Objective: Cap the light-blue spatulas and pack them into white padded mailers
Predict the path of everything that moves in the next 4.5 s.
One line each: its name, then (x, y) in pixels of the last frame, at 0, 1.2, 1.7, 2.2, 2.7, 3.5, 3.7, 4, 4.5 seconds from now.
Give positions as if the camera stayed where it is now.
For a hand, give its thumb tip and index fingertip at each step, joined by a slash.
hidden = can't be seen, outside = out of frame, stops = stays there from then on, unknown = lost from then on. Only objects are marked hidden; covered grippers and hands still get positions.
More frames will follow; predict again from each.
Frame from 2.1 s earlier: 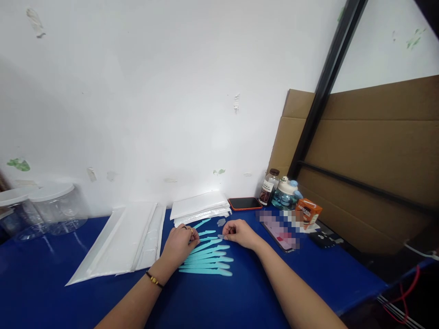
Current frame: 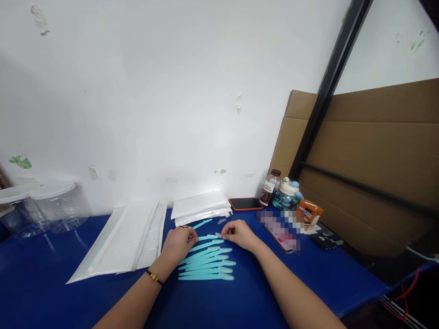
light-blue spatula: (202, 224) (205, 232) (201, 228) (204, 232) (206, 236) hidden hidden hidden hidden
bunch of light-blue spatulas: (206, 263) (206, 263) (206, 263) (206, 263) (206, 263) (215, 250) (210, 239) (214, 228) (219, 229)
small translucent cap: (222, 220) (221, 227) (222, 228) (220, 229) (216, 233) hidden hidden hidden hidden
left hand: (197, 238)/(195, 241) (194, 232)/(193, 239) (191, 231)/(195, 234) (196, 233)/(197, 239) (198, 233)/(200, 239) (204, 260)/(207, 249) (203, 249)/(204, 241) (216, 240)/(218, 223) (141, 237)/(118, 214)
right hand: (224, 238)/(223, 238) (226, 227)/(222, 230) (227, 227)/(225, 230) (226, 228)/(223, 231) (222, 232)/(217, 235) (230, 224)/(226, 222) (231, 230)/(225, 216) (203, 229)/(200, 221) (207, 229)/(206, 225)

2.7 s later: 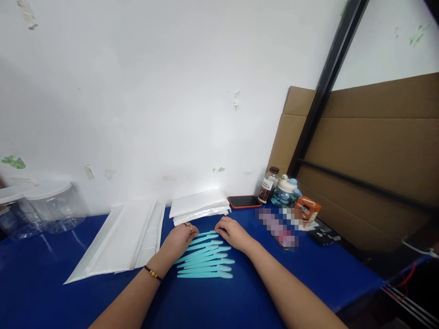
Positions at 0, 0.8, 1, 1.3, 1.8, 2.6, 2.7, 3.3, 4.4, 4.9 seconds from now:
bunch of light-blue spatulas: (205, 259) (213, 248) (208, 236) (212, 224) (218, 226) (231, 183) (226, 183) (225, 185) (211, 192) hidden
white padded mailer: (125, 237) (125, 237) (125, 237) (125, 237) (125, 237) (179, 243) (181, 243) (187, 241) (185, 240) (184, 244)
left hand: (196, 232)/(198, 237) (202, 258)/(206, 247) (201, 247)/(202, 239) (214, 238)/(216, 221) (139, 236)/(115, 214) (161, 256)/(191, 234) (162, 258)/(195, 239) (164, 268)/(200, 247) (167, 261)/(201, 242) (168, 260)/(204, 242)
right hand: (220, 230)/(216, 233) (228, 222)/(225, 219) (229, 227)/(223, 214) (201, 228)/(198, 220) (205, 227)/(204, 223) (231, 164)/(228, 177) (229, 166)/(225, 179) (228, 165)/(216, 174) (206, 183)/(192, 187) (204, 195)/(204, 195)

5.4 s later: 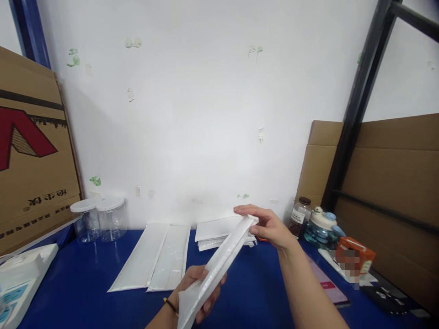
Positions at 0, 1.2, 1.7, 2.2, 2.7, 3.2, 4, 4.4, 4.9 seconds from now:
white padded mailer: (217, 270) (223, 226) stops
white padded mailer: (171, 257) (174, 256) (173, 242) (211, 282) (220, 270) (224, 261) (213, 233) (200, 256) (182, 264)
left hand: (211, 274)/(222, 283) (188, 253)/(177, 240) (167, 256)/(173, 237) (201, 275)/(217, 261) (218, 288)/(221, 243) (217, 272)/(221, 255) (228, 252)/(234, 249) (200, 271)/(209, 251) (169, 275)/(185, 259)
right hand: (253, 230)/(241, 215) (246, 215)/(247, 213) (245, 237)/(242, 231) (242, 236)/(238, 237) (243, 256)/(238, 243) (243, 255)/(241, 245) (238, 247)/(228, 250) (240, 244)/(242, 260) (255, 244)/(255, 256)

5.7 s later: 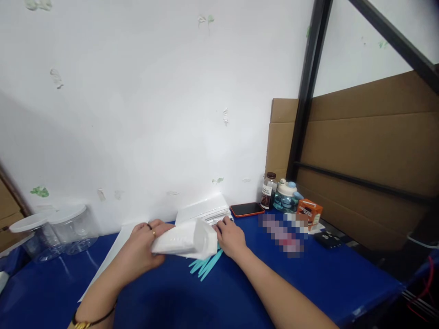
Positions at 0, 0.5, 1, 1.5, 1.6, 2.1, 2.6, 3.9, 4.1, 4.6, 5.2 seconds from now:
white padded mailer: (175, 240) (178, 215) (158, 218) (137, 221) (147, 225) (120, 236) (109, 251) (108, 257) stops
light-blue spatula: hidden hidden hidden hidden hidden hidden hidden hidden hidden (207, 257) (201, 240)
left hand: (159, 248)/(175, 230) (200, 219)/(203, 219) (175, 216)/(186, 213) (159, 222)/(168, 218) (167, 223)/(174, 223) (132, 239)/(152, 226) (110, 254)/(123, 233) (198, 242)/(197, 245) (196, 241)/(196, 244) (204, 259)/(201, 258) (197, 244)/(195, 237)
right hand: (215, 225)/(217, 229) (217, 224)/(207, 231) (210, 235)/(210, 233) (228, 231)/(224, 232) (224, 238)/(219, 238) (219, 241)/(216, 240) (219, 271)/(206, 238) (216, 239)/(216, 240) (222, 234)/(223, 237) (219, 264)/(220, 257) (221, 241)/(223, 239)

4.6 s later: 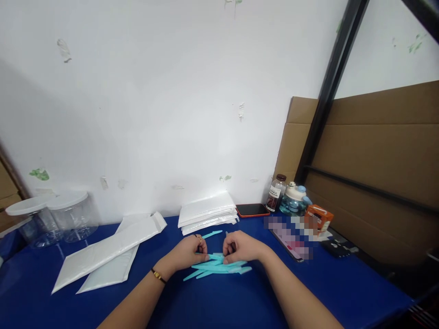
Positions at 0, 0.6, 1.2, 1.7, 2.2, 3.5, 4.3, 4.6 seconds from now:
light-blue spatula: (212, 257) (206, 239) (209, 238) hidden hidden hidden hidden hidden
light-blue spatula: hidden hidden hidden (214, 259) (206, 241) hidden hidden hidden
light-blue spatula: hidden hidden hidden hidden hidden (224, 274) (223, 271) (217, 261)
left hand: (210, 259)/(206, 257) (202, 242)/(199, 235) (199, 239)/(198, 241) (212, 261)/(208, 261) (206, 246)/(205, 243) (198, 243)/(199, 248) (216, 270)/(213, 268) (211, 260)/(208, 260)
right hand: (226, 265)/(226, 258) (228, 241)/(229, 240) (236, 233)/(237, 235) (223, 261)/(224, 258) (230, 254)/(231, 252) (234, 246)/(234, 244) (237, 278)/(237, 272) (233, 265)/(234, 262)

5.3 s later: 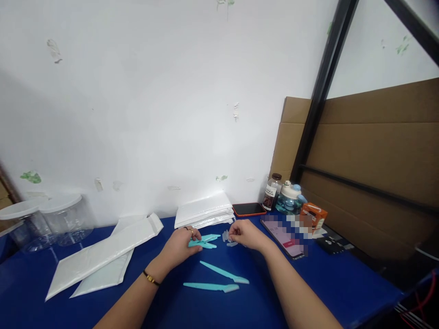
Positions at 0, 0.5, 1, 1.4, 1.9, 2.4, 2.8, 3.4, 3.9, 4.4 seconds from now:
light-blue spatula: (224, 272) (215, 252) (203, 252) stops
light-blue spatula: (211, 287) (211, 287) (214, 287) (213, 255) (197, 269) (203, 269) (201, 270) (201, 269) (207, 275) (203, 273)
small translucent cap: hidden hidden hidden hidden hidden hidden (232, 243) (225, 264) (218, 272) (223, 264)
left hand: (201, 250)/(201, 242) (205, 253)/(204, 254) (210, 297)/(211, 280) (207, 259)/(204, 259) (197, 266)/(197, 259) (196, 269)/(196, 275) (193, 271)/(194, 274) (193, 271)/(194, 274) (202, 277)/(203, 277) (192, 253)/(194, 252)
right hand: (232, 238)/(231, 239) (232, 259)/(234, 261) (234, 236)/(233, 238) (227, 258)/(229, 263) (240, 231)/(237, 233) (239, 245)/(235, 245) (234, 246)/(232, 247) (227, 267)/(229, 265) (221, 271)/(221, 272) (233, 251)/(231, 250)

